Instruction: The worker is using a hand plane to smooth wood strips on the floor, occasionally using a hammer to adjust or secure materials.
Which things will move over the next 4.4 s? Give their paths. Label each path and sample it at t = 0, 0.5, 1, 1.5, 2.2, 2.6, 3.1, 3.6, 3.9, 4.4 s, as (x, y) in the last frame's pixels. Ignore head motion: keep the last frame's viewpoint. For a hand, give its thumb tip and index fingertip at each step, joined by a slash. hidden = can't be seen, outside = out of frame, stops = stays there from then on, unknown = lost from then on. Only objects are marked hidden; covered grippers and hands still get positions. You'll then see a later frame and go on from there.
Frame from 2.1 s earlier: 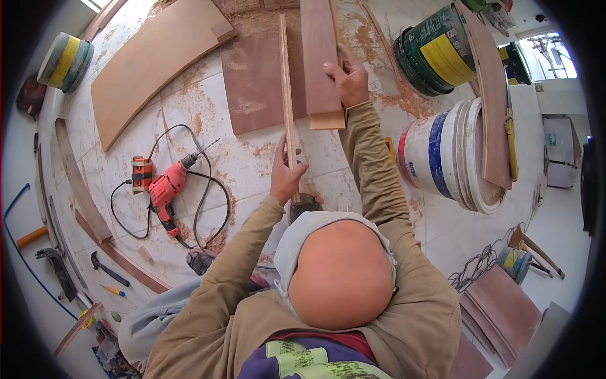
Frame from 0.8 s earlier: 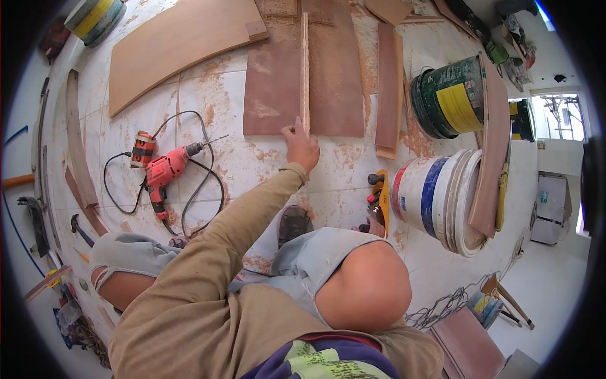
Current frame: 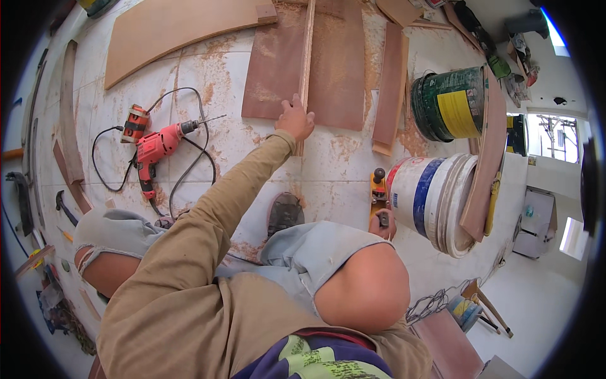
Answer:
long light plywood strip: (307, 59) (306, 83) (307, 78) (307, 84) (307, 93) (298, 55) (304, 76) (311, 77) (309, 72) (303, 81)
yellow hand plane: (380, 196) (343, 150) (311, 134) (309, 97) (316, 79) (300, 101) (306, 137) (305, 144) (309, 124) (313, 79)
left hand: (307, 116)/(292, 96) (314, 141)/(293, 112) (305, 127)/(296, 94) (305, 118)/(297, 92) (310, 120)/(301, 92) (297, 121)/(289, 94) (297, 119)/(291, 94) (302, 118)/(299, 94) (303, 112)/(299, 90) (306, 118)/(296, 92)
right hand: (375, 220)/(376, 216) (356, 169)/(353, 166) (318, 158)/(316, 155) (318, 120)/(314, 119) (322, 106)/(318, 105) (309, 120)/(306, 121) (312, 164)/(308, 162) (309, 168)/(306, 166) (317, 157)/(313, 154) (320, 99)/(316, 98)

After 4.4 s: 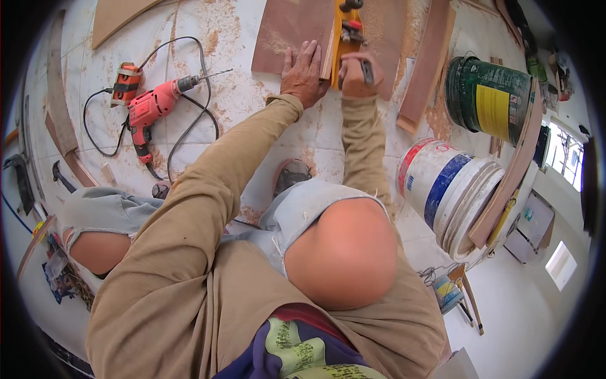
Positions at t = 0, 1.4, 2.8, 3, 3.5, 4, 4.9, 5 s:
long light plywood strip: (331, 33) (334, 10) (349, 10) (350, 10) (352, 9) outside (353, 7) (346, 5)
yellow hand plane: (347, 36) (336, 97) outside outside outside (339, 23) outside outside
right hand: (351, 60)/(346, 58) (341, 121)/(339, 120) outside (357, 9)/(353, 10) outside (347, 47)/(344, 46) outside outside

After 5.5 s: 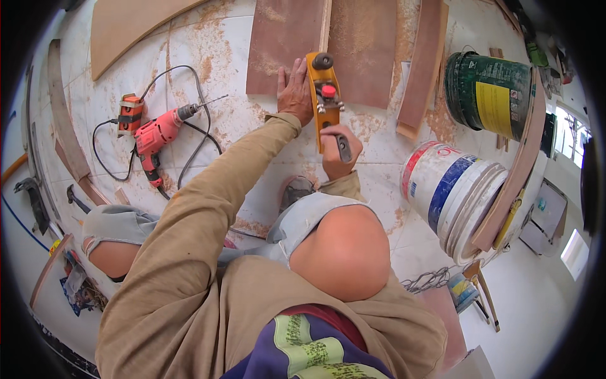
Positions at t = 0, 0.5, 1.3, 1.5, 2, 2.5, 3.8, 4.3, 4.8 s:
long light plywood strip: (326, 28) (324, 9) (323, 27) (360, 28) (336, 40) (340, 47) (332, 25) (327, 19) (337, 27)
yellow hand plane: (326, 99) (320, 75) outside outside (342, 104) (355, 37) (325, 105) (324, 94) (350, 0)
left hand: (321, 90)/(313, 63) (316, 95)/(310, 66) (324, 97)/(319, 67) (333, 93)/(328, 65) (328, 90)/(324, 59) (332, 91)/(325, 59) (319, 97)/(313, 65) (321, 94)/(312, 62) (326, 92)/(319, 61)
right hand: (330, 126)/(326, 125) (327, 95)/(322, 95) outside outside (343, 142)/(339, 137) (357, 51)/(350, 52) (325, 130)/(321, 131) (325, 124)/(321, 122) (347, 24)/(343, 25)

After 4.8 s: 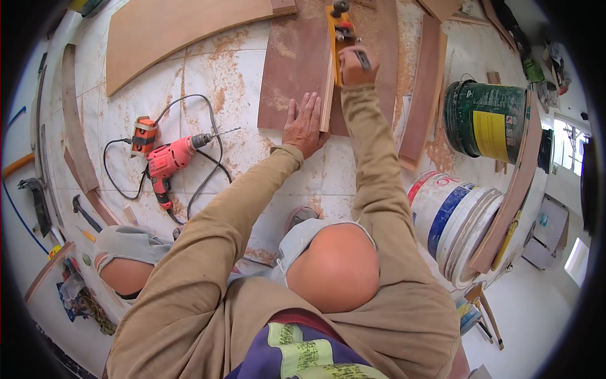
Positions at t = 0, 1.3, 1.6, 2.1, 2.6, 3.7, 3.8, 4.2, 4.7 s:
long light plywood strip: (329, 64) (326, 62) (320, 42) (313, 78) (313, 68) (323, 69) (340, 57) (329, 53) (308, 50)
yellow hand plane: (341, 38) (340, 37) (325, 92) (329, 64) (323, 63) (330, 26) (354, 2) (324, 144) (363, 4)
left hand: (321, 128)/(314, 98) (321, 130)/(314, 99) (313, 135)/(304, 101) (314, 124)/(306, 93) (309, 133)/(301, 103) (325, 132)/(317, 101) (333, 129)/(324, 99) (315, 130)/(310, 100) (315, 124)/(304, 95)
right hand: (339, 62)/(335, 62) (345, 61)/(339, 61) (331, 116)/(328, 117) (335, 77)/(329, 79) (330, 81)/(324, 82) (349, 38)/(343, 41) outside/(351, 4) (324, 165)/(322, 165) (383, 20)/(378, 18)

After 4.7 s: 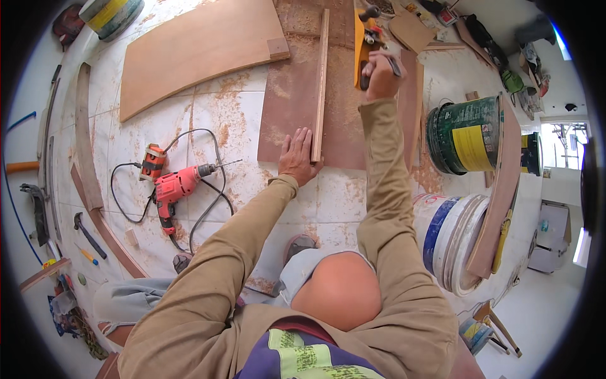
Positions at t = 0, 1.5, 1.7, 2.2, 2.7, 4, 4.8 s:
long light plywood strip: (321, 87) (338, 57) (321, 58) (345, 82) (333, 98) (333, 120) hidden
yellow hand plane: (366, 44) (389, 183) (392, 186) (388, 197) (381, 193) (338, 181) (331, 162)
right hand: (384, 57)/(379, 56) (388, 210)/(385, 208) (389, 209)/(387, 207) (389, 219)/(385, 217) (384, 215)/(381, 213) (337, 213)/(335, 209) (332, 189)/(328, 188)

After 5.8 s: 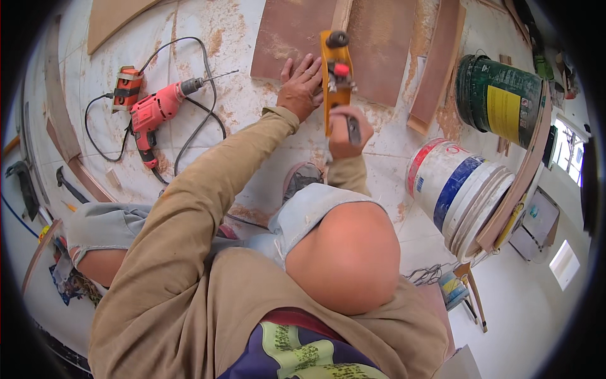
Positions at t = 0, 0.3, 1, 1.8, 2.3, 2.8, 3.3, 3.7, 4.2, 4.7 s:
long light plywood strip: (341, 17) (346, 30) (350, 24) (340, 21) (350, 36) (365, 19) outside (351, 25) (350, 34) (346, 30)
yellow hand plane: (337, 80) (366, 9) (370, 19) (364, 1) (371, 34) outside (337, 44) (375, 3) (374, 33) (369, 24)
left hand: (324, 89)/(326, 64) (333, 88)/(334, 63) (338, 76)/(335, 52) (332, 78)/(328, 49) (341, 75)/(341, 50) (342, 80)/(342, 53) (321, 83)/(320, 55) (339, 77)/(335, 50) (343, 80)/(342, 53) (337, 78)/(336, 51)
right hand: (340, 105)/(335, 105) (367, 33)/(361, 35) (368, 41)/(363, 41) (367, 22)/(361, 22) (367, 65)/(361, 64) outside (346, 69)/(341, 69) (378, 12)/(370, 12) (376, 61)/(370, 61) (370, 50)/(363, 51)

